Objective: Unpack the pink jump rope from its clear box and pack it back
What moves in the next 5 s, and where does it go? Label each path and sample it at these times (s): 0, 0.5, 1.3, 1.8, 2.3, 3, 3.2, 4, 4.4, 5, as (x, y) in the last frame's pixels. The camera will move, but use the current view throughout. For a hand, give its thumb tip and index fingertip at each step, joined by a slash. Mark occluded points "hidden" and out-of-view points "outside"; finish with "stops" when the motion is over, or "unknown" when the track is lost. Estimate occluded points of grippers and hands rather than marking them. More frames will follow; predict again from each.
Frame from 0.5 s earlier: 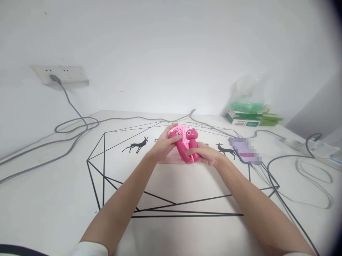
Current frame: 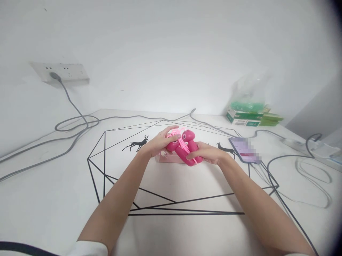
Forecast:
pink jump rope: (183, 146) (181, 146) (183, 138) (185, 139) (184, 140) (192, 139) (198, 137) (205, 143) (206, 144) (212, 139)
left hand: (181, 136)/(179, 128) (183, 139)/(183, 133) (179, 129)/(173, 127) (182, 132)/(175, 129) (183, 133)/(174, 130) (188, 135)/(182, 129) (187, 137)/(184, 130) (190, 159)/(192, 141) (189, 155)/(193, 140) (192, 150)/(197, 141)
right hand: (188, 159)/(185, 155) (184, 159)/(181, 152) (199, 128)/(189, 132) (200, 132)/(196, 131) (199, 130)/(202, 129) (204, 130)/(209, 128) (211, 128)/(215, 128) (216, 135)/(220, 134) (217, 136)/(222, 136) (225, 135)/(229, 135)

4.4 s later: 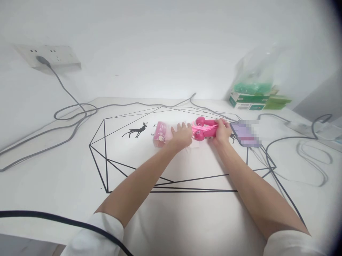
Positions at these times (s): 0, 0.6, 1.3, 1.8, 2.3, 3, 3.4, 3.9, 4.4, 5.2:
pink jump rope: (204, 129) (210, 123) (197, 132) (193, 134) (191, 134) (187, 135) (185, 135) (181, 136) stops
left hand: (187, 140)/(191, 125) (189, 135)/(194, 126) (185, 136)/(188, 128) (189, 139)/(190, 130) (189, 139)/(190, 130) (187, 140)/(189, 129) (188, 139)/(190, 124) (177, 141)/(178, 130) stops
right hand: (216, 121)/(221, 120) (224, 119)/(228, 119) (209, 122)/(212, 122) (205, 125)/(208, 124) (203, 125)/(206, 124) (199, 125)/(197, 125) (196, 126)/(193, 124) (195, 126)/(192, 124) (191, 126)/(190, 125) (190, 127)/(187, 125)

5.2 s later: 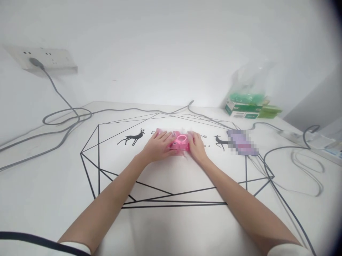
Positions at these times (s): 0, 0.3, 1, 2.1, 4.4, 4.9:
pink jump rope: (178, 142) (178, 142) (177, 141) (176, 143) (171, 143) (170, 143)
right hand: (189, 135)/(186, 132) (189, 136)/(185, 133) (189, 134)/(185, 134) (187, 134)/(183, 132) (177, 137)/(186, 129) (175, 138)/(186, 129)

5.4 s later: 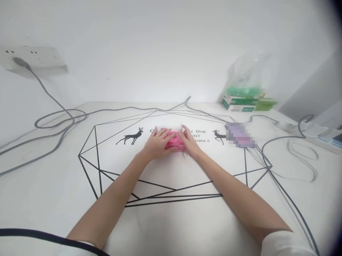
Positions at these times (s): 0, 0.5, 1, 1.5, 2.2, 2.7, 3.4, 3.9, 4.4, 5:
left hand: (176, 148)/(175, 134) (177, 148)/(175, 134) (188, 152)/(184, 134) (189, 148)/(185, 133) (186, 142)/(185, 133) (187, 142)/(187, 132) (187, 142)/(187, 139) stops
right hand: (179, 131)/(183, 123) (175, 134)/(184, 125) (184, 126)/(187, 119) (189, 124)/(187, 119) (188, 130)/(185, 121) (189, 132)/(189, 121) (190, 133)/(186, 125) (188, 131)/(183, 122) (185, 130)/(179, 124) (189, 129)/(183, 126)

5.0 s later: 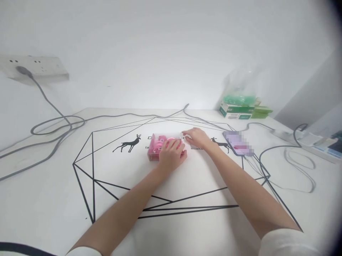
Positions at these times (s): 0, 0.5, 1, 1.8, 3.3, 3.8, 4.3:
left hand: (183, 150)/(185, 146) (184, 150)/(185, 146) (184, 150)/(188, 137) (185, 152)/(186, 151) (165, 149)/(167, 141) (160, 140)/(162, 138) (157, 142)/(160, 141)
right hand: (187, 137)/(181, 134) (188, 141)/(183, 136) (189, 144)/(181, 143) (191, 139)/(186, 139) (176, 139)/(177, 132) (174, 146)/(170, 141) (170, 158)/(167, 144)

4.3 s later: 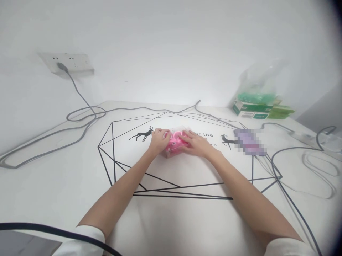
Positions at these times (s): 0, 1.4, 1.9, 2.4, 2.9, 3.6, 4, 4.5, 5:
pink jump rope: (175, 142) (181, 137) stops
clear plastic box with pink end: (175, 142) (181, 138) stops
left hand: (169, 134)/(171, 133) (177, 148)/(176, 137) (178, 147)/(176, 135) (164, 138)/(166, 133) (163, 141)/(165, 136) (164, 141)/(165, 137) (164, 142)/(165, 137) (163, 139)/(164, 135) (177, 137)/(178, 132)
right hand: (180, 149)/(178, 136) (187, 148)/(184, 138) (188, 147)/(186, 134) (201, 137)/(198, 132) (198, 143)/(197, 139) (198, 143)/(197, 139) (198, 143)/(197, 139) (199, 140)/(198, 134) (186, 131)/(184, 127)

